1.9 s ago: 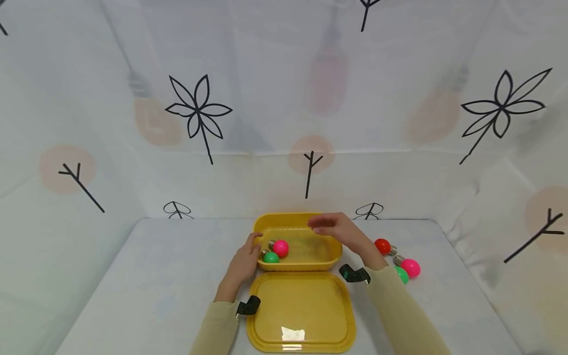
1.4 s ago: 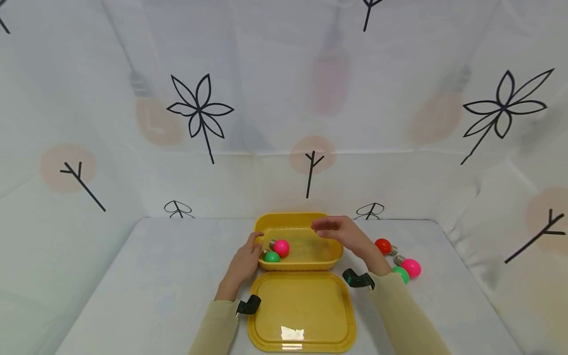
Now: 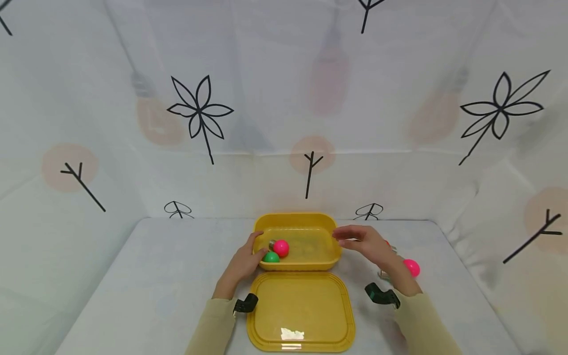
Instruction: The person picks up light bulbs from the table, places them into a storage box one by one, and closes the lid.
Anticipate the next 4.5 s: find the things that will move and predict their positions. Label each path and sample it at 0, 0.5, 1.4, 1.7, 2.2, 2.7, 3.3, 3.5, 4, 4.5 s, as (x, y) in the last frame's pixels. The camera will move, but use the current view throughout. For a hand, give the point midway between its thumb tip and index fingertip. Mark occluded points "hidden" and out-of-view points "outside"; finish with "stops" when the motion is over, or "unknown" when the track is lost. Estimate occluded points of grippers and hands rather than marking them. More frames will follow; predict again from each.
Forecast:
red light bulb: hidden (411, 332) (411, 332) (411, 332) (411, 332) (413, 333) (404, 318) stops
right hand: (344, 239) (359, 242) (391, 266) (405, 277) (419, 307) (415, 318) stops

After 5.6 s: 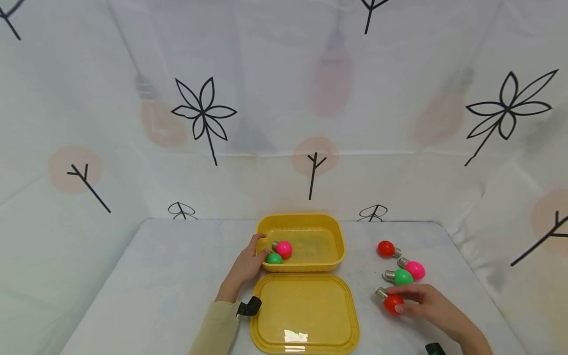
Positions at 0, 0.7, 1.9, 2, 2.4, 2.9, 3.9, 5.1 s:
red light bulb: (392, 303) (379, 294) (358, 281) (356, 281) (351, 276) (347, 268) (331, 256) (318, 245)
right hand: (398, 300) (384, 292) (364, 279) (362, 278) (357, 273) (354, 265) (340, 254) (325, 244)

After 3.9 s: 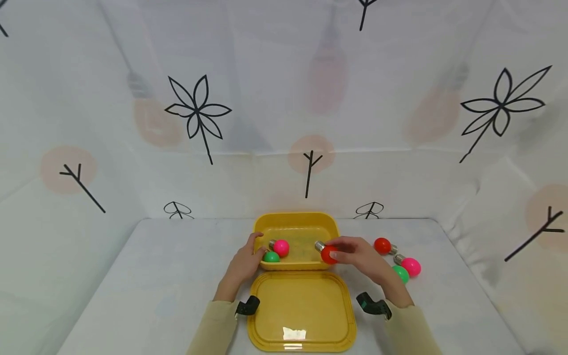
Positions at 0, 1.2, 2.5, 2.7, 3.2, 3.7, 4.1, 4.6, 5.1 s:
red light bulb: (328, 253) (315, 243) (303, 239) (301, 238) (298, 235) (297, 235) (296, 236) stops
right hand: (336, 252) (322, 242) (308, 236) (307, 235) (304, 233) (303, 232) (302, 234) stops

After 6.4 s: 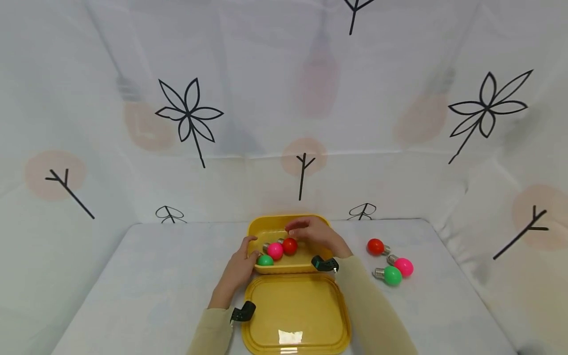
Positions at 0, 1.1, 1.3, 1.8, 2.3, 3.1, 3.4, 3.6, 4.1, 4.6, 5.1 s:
right hand: (296, 232) (303, 226) (305, 227) (313, 230) (320, 231) (337, 237) (343, 238) (348, 239) (359, 242) (371, 247) (384, 252)

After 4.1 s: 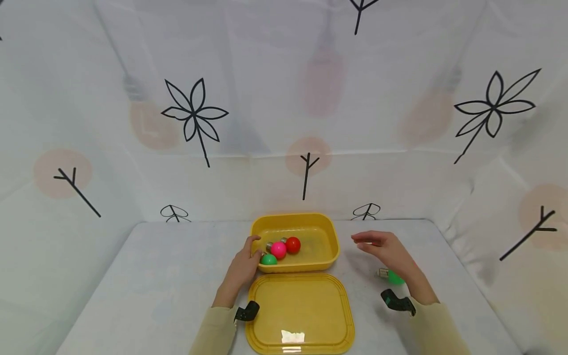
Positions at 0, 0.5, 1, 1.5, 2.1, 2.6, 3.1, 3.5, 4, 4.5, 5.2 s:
right hand: (363, 242) (375, 248) (388, 252) (397, 255) (398, 259) (398, 265) (400, 274) (401, 278) (400, 281) (398, 285) (398, 286)

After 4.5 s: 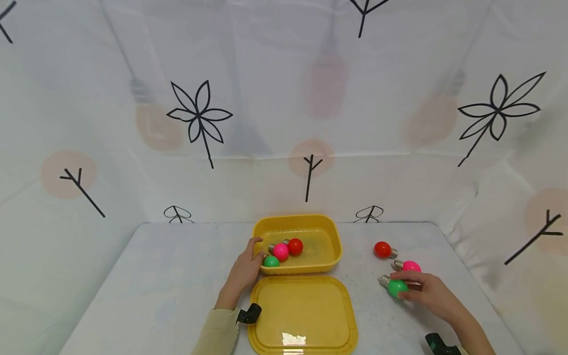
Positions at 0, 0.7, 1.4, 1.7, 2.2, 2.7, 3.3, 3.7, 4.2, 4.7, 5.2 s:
green light bulb: (395, 288) (395, 288) (394, 288) (390, 287) (386, 283) (374, 276) (369, 268) (366, 266) (359, 262) (353, 259) (346, 258)
right hand: (401, 288) (401, 289) (399, 289) (396, 289) (391, 284) (380, 277) (375, 269) (372, 266) (366, 262) (360, 259) (354, 259)

